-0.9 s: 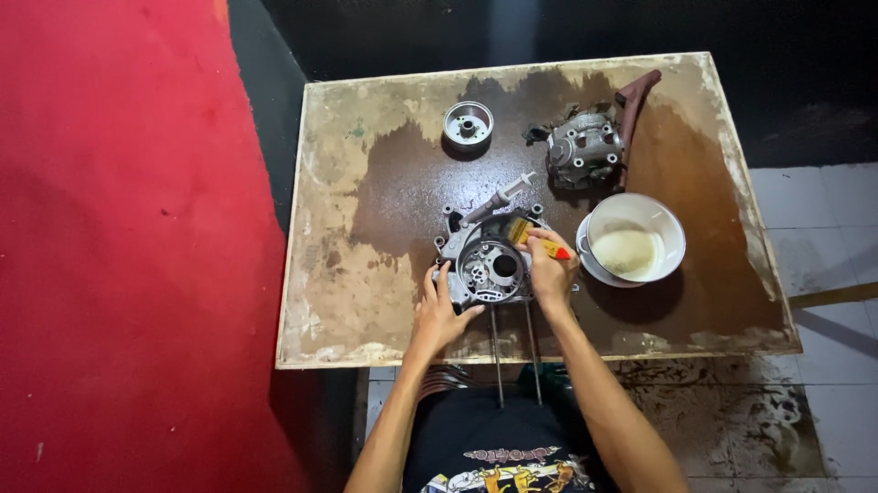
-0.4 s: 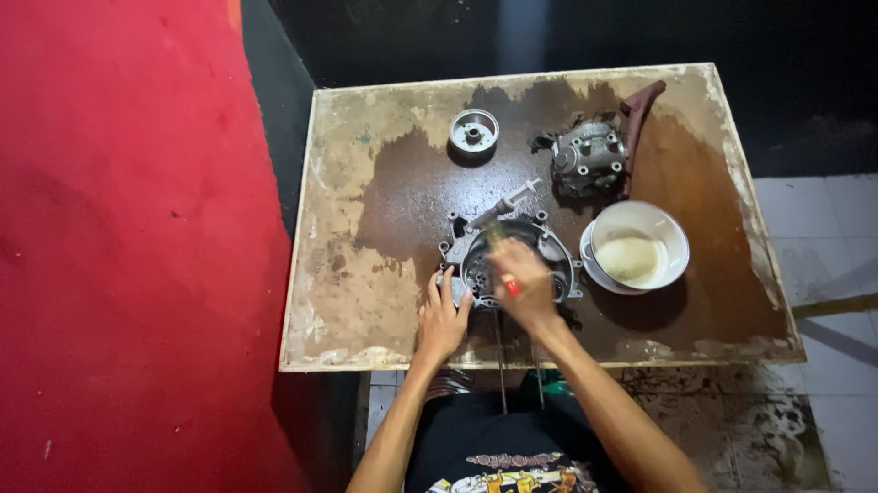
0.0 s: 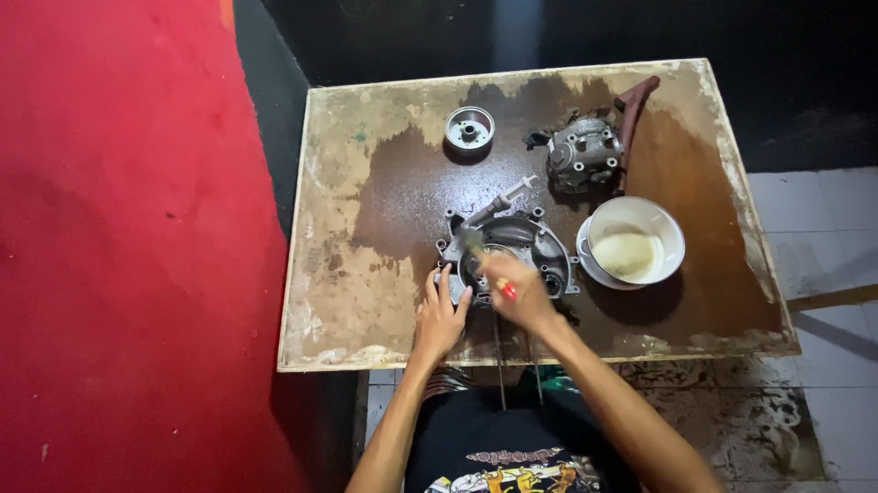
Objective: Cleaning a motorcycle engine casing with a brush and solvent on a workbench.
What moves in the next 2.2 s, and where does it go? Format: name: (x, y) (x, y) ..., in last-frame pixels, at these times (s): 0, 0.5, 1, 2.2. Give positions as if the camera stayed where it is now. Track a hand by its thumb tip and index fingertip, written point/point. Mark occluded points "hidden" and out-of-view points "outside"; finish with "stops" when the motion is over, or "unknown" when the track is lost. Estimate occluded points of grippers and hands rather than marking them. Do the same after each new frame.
yellow paintbrush with red tip: (488, 267) (568, 284) (593, 290) (620, 284)
silver engine crankcase with long studs: (501, 263) (499, 266) (500, 265) (500, 240)
left hand: (468, 291)/(445, 265) (486, 388)/(521, 352) (517, 377)/(543, 365) (463, 229)/(483, 219)
right hand: (492, 275)/(479, 273) (570, 290)/(564, 285) (601, 301)/(596, 293) (631, 293)/(629, 283)

